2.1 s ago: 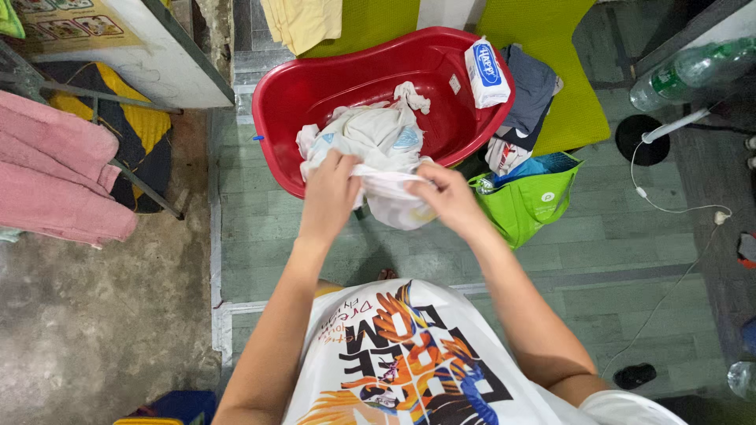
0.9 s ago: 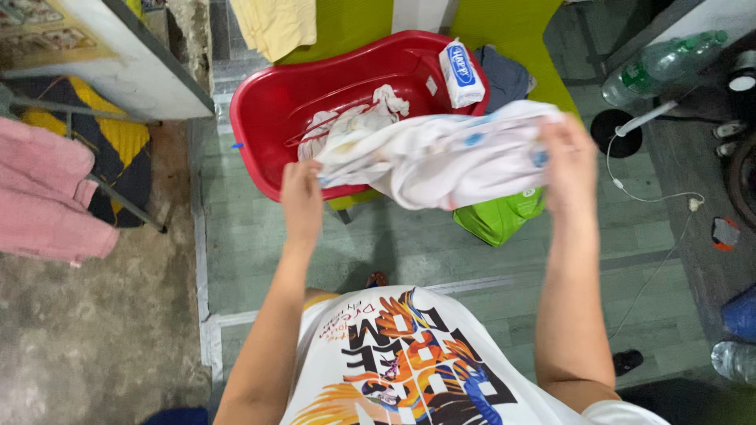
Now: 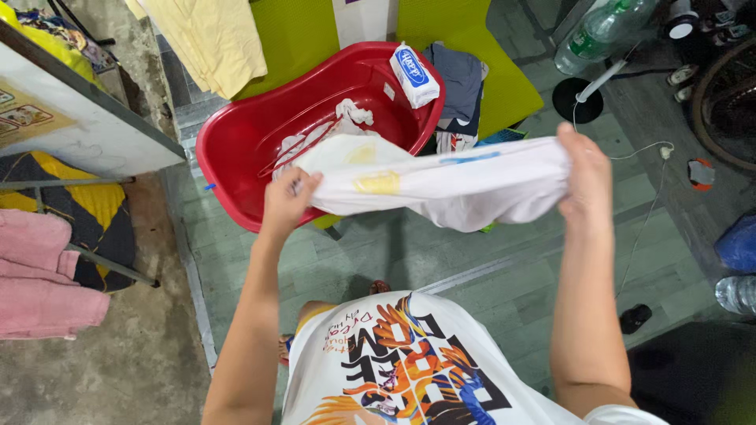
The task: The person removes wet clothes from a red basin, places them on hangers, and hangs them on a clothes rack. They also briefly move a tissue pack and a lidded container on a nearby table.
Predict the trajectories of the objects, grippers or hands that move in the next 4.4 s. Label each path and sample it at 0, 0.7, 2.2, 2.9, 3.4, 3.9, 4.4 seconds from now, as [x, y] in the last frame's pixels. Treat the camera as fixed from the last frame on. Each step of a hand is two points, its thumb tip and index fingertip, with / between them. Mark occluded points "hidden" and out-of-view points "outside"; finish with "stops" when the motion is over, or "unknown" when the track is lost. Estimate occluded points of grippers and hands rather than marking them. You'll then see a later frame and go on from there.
white cloth with blue and yellow prints: [419, 179] [417, 166] [403, 171] [350, 181] [317, 151] [339, 173] [339, 163]
left hand: [319, 177]/[310, 188] [352, 173]/[334, 192] [341, 165]/[342, 161] [406, 206]/[382, 163] [301, 144]/[307, 145] [294, 167]/[293, 162] [289, 163]/[286, 162]
right hand: [564, 128]/[556, 132] [519, 117]/[523, 111] [458, 135]/[464, 119] [376, 157]/[371, 153] [311, 193]/[322, 140] [359, 161]/[367, 163] [358, 163]/[366, 165]

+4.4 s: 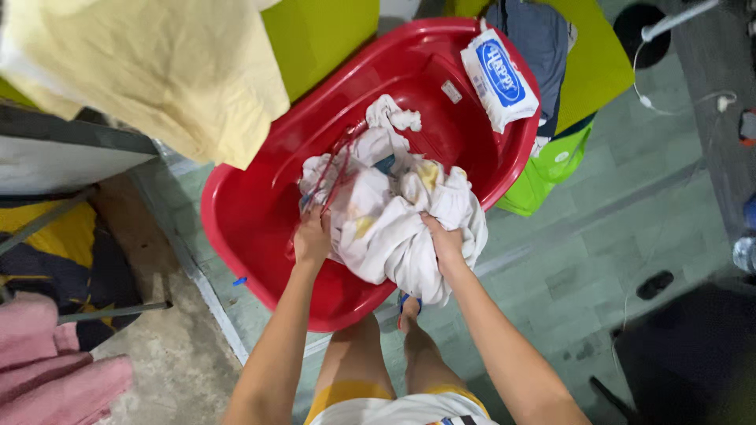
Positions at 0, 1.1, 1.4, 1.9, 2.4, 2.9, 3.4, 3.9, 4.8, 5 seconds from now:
white cloth with blue and yellow prints: [396, 213] [413, 387] [404, 358] [373, 300] outside outside outside outside outside outside
red plastic hanger: [331, 177] [446, 367] [405, 338] [293, 411] [369, 287] [252, 197] outside outside outside outside
left hand: [327, 213]/[320, 206] outside [360, 386]/[332, 345] [311, 340]/[304, 320] outside outside outside outside outside outside
right hand: [424, 217]/[429, 211] [384, 423]/[376, 394] [392, 405]/[381, 350] outside [395, 315]/[389, 299] [345, 247]/[342, 234] outside outside outside outside

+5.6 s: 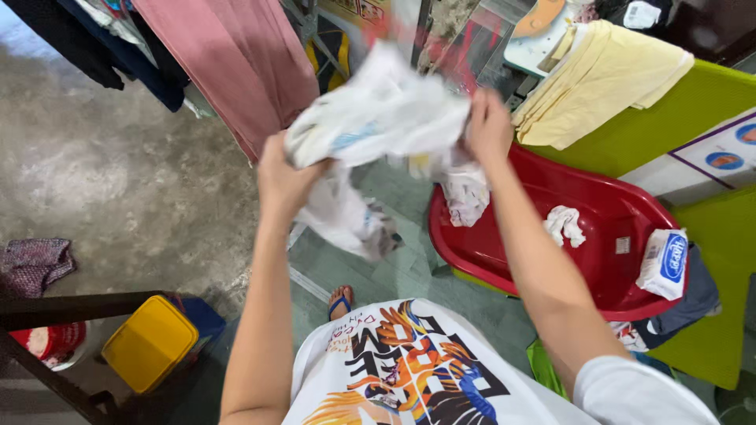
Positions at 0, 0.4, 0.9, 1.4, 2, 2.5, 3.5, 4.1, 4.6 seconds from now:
white cloth with blue and yellow prints: [378, 136] [300, 56] [191, 117] [172, 157] [215, 63] [217, 76] [162, 126] [65, 110] outside
red plastic hanger: [431, 53] [325, 24] outside [184, 32] outside [240, 3] [131, 45] outside outside
left hand: [331, 158]/[299, 131] [295, 153]/[252, 131] [171, 141]/[191, 132] [1, 85]/[12, 91] [118, 47]/[116, 44] [82, 52]/[81, 51] [13, 110]/[14, 94] outside outside
right hand: [479, 94]/[476, 95] outside [197, 15]/[199, 19] [261, 46]/[262, 47] outside outside [165, 14]/[163, 15] [97, 68]/[105, 49] [32, 143]/[33, 143]

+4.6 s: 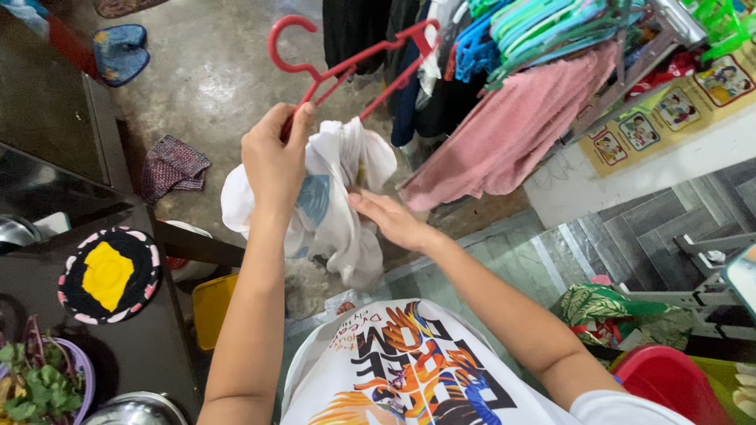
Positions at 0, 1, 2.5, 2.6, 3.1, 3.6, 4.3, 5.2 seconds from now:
white cloth with blue and yellow prints: [331, 195] [299, 186] [322, 200] [322, 199] [339, 191] [351, 182] [377, 156] [367, 190]
red plastic hanger: [348, 73] [300, 65] [299, 157] [284, 160] [302, 132] [321, 91] [353, 89] [356, 123]
left hand: [309, 106]/[302, 119] [268, 108]/[265, 115] [284, 181]/[273, 178] [270, 185]/[261, 181] [285, 149]/[268, 146] [316, 162]/[310, 140] [361, 149]/[356, 127] [364, 160]/[357, 149]
right hand: [355, 194]/[347, 186] [316, 166]/[314, 156] [339, 119]/[352, 119] [357, 101]/[368, 106] [348, 85]/[341, 92] [368, 88]/[360, 75] [393, 101]/[390, 93] [397, 130]/[391, 120]

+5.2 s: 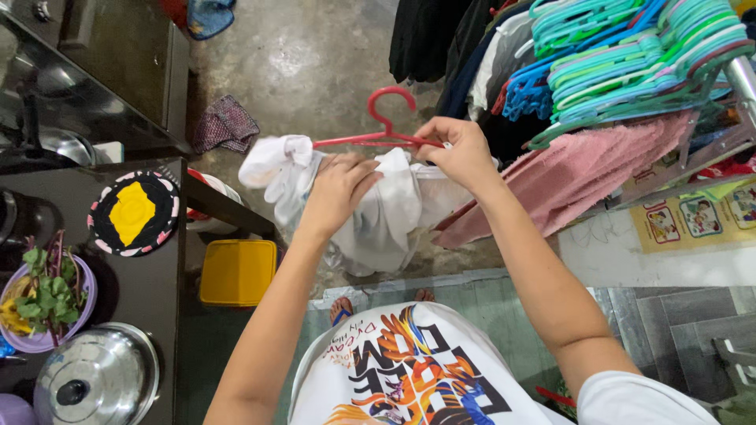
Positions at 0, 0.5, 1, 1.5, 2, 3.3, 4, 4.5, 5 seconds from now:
white cloth with blue and yellow prints: [372, 207] [377, 198] [376, 180] [351, 179] [345, 181] [345, 191] [349, 164] [372, 157] [367, 176]
red plastic hanger: [380, 138] [391, 133] [350, 99] [331, 90] [320, 122] [306, 110] [332, 67] [364, 61] [374, 77]
left hand: [376, 178]/[372, 165] [334, 178]/[331, 157] [341, 175]/[343, 153] [333, 170]/[334, 147] [314, 175]/[313, 154] [365, 151]/[355, 134] [345, 128]/[337, 117] [320, 114]/[312, 111] [315, 128]/[292, 138]
right hand: [420, 155]/[417, 144] [426, 147]/[426, 138] [425, 123]/[424, 104] [422, 114]/[417, 105] [444, 100]/[445, 85] [363, 112]/[368, 106] [388, 74]/[388, 80] [417, 70]/[423, 74] [420, 85]/[431, 64]

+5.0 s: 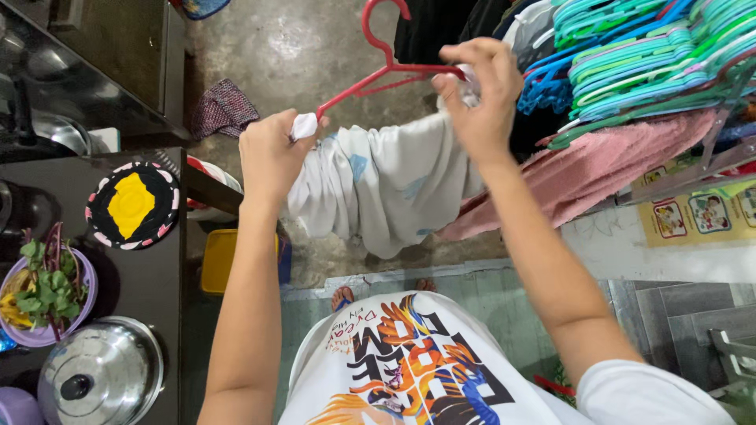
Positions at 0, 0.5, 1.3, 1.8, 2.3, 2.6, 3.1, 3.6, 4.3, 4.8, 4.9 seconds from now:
white cloth with blue and yellow prints: [378, 177] [375, 174] [377, 173] [387, 198] [380, 190] [386, 193] [390, 199] [372, 205] [367, 193] [366, 184] [366, 187]
red plastic hanger: [387, 73] [355, 75] [361, 86] [372, 110] [407, 109] [404, 106] [393, 127] [368, 105] [364, 105] [360, 104] [355, 107]
left hand: [324, 126]/[299, 136] [286, 139]/[273, 146] [286, 145]/[270, 155] [329, 161]/[298, 127] [317, 161]/[318, 149] [336, 151]/[327, 120] [324, 160]/[321, 148] [309, 134]/[296, 139] [307, 138]/[285, 139] [299, 131]/[276, 129] [299, 139]/[278, 125]
right hand: [437, 82]/[450, 60] [502, 69]/[501, 66] [474, 81]/[490, 64] [427, 80]/[438, 115] [465, 81]/[462, 119] [462, 82]/[461, 125] [447, 86]/[455, 119] [415, 159]/[411, 153] [402, 148]/[405, 146] [429, 122]/[453, 101] [427, 119]/[453, 114]

